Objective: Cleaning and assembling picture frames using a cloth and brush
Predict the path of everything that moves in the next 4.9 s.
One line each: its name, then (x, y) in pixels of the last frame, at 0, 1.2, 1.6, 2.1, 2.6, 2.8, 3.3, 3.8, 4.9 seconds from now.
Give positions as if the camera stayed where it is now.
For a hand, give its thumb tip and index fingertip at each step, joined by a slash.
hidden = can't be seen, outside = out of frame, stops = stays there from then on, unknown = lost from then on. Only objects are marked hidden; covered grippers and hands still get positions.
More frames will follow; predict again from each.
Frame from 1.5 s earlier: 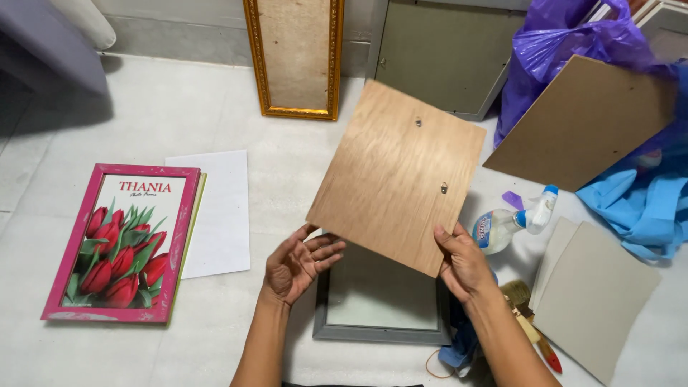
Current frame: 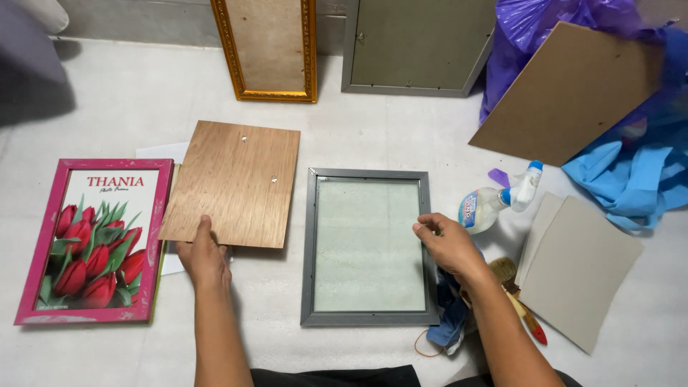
small gray picture frame with glass: (369, 246) (369, 246) (368, 244) (365, 237) (361, 233) (358, 229) (331, 213) (321, 210) (308, 214)
wide paintbrush with green-tipped handle: (515, 305) (482, 259) (448, 275) (447, 273) (437, 271) (439, 266) (409, 266) (387, 276) (345, 241)
left hand: (207, 211)/(188, 226) (323, 247)/(303, 242) (322, 237)/(311, 260) (318, 226)/(309, 247) (314, 228)/(298, 209) (300, 221)/(295, 218) (248, 206)/(269, 183) (284, 212)/(272, 205) (269, 203)/(273, 222)
right hand: (417, 229)/(422, 223) (463, 241)/(476, 233) (433, 256)/(439, 262) (432, 254)/(434, 258) (421, 251)/(425, 255) (429, 248)/(433, 250) (407, 236)/(409, 248) (383, 248)/(374, 249) (344, 242)/(341, 226)

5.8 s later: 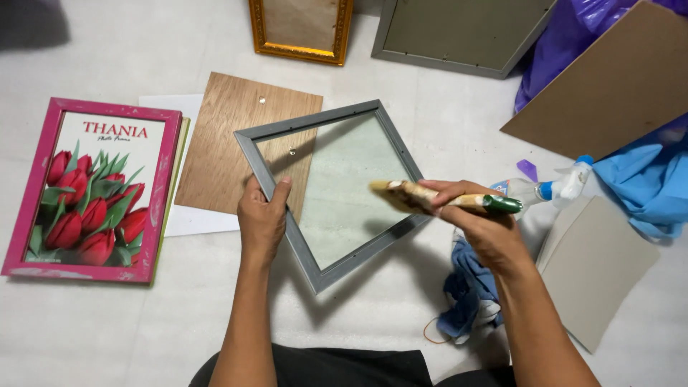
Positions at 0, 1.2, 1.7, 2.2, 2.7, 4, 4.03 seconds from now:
wide paintbrush with green-tipped handle: (435, 198) (386, 221) (426, 205) (431, 196) (434, 195) (387, 200) (404, 191)
left hand: (284, 183)/(275, 180) (289, 187)/(280, 191) (287, 188)/(278, 194) (287, 190)/(276, 194) (286, 188)/(276, 187) (264, 178)/(264, 171) (264, 178)/(264, 171)
right hand: (428, 210)/(429, 202) (379, 220)/(389, 209) (425, 196)/(434, 203) (429, 189)/(438, 191) (436, 189)/(444, 188) (391, 201)/(397, 190) (407, 195)/(413, 185)

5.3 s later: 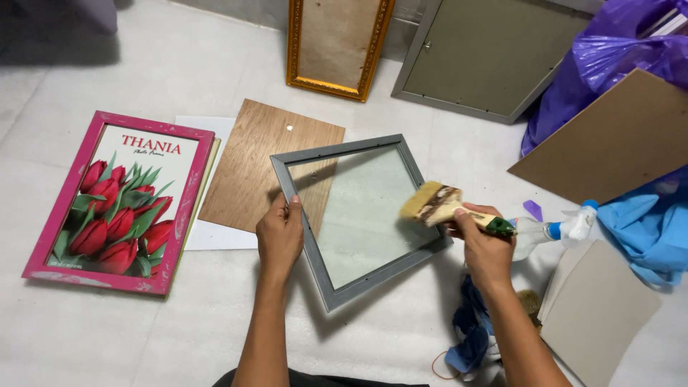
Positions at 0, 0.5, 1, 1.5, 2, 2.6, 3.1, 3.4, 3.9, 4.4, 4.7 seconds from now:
wide paintbrush with green-tipped handle: (451, 210) (462, 210) (451, 208) (418, 168) (395, 161) (381, 160) (406, 230) (432, 237) (470, 221) (488, 222) (459, 227)
left hand: (294, 198)/(301, 205) (296, 200)/(300, 210) (294, 198)/(299, 208) (300, 200)/(300, 214) (287, 188)/(298, 217) (283, 185)/(299, 220) (291, 188)/(299, 219) (298, 191)/(301, 209) (291, 197)/(289, 198) (301, 214)/(290, 194) (300, 216)/(292, 191)
right hand: (457, 212)/(462, 206) (471, 214)/(475, 208) (461, 210)/(467, 206) (427, 167)/(428, 159) (408, 155)/(413, 157) (391, 152)/(396, 158) (420, 230)/(414, 224) (435, 237)/(440, 225) (470, 225)/(471, 215) (494, 224)/(495, 218) (465, 213)/(469, 220)

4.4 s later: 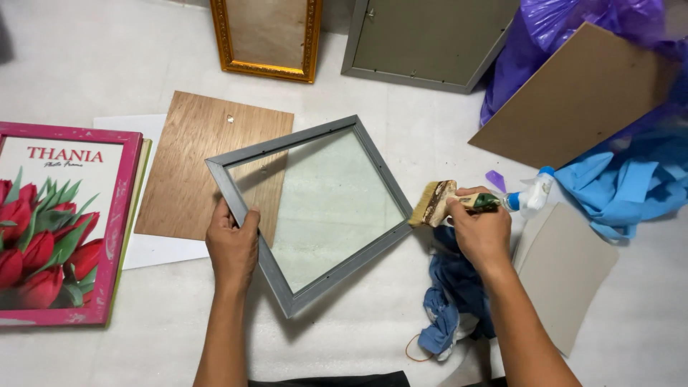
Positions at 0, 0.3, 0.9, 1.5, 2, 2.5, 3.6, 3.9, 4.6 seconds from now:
wide paintbrush with green-tipped handle: (449, 203) (418, 215) (389, 230) (419, 201) (323, 236) (269, 145) (367, 119) (344, 120) (369, 120)
left hand: (254, 216)/(240, 195) (253, 219)/(241, 192) (254, 216)/(250, 202) (256, 210)/(250, 198) (233, 198)/(258, 219) (234, 196)/(259, 215) (272, 207)/(261, 201) stops
right hand: (455, 205)/(457, 199) (423, 200)/(428, 206) (389, 216)/(395, 219) (420, 199)/(425, 190) (324, 231)/(326, 220) (262, 129)/(268, 132) (362, 115)/(363, 112) (340, 126)/(342, 119) (372, 113)/(370, 108)

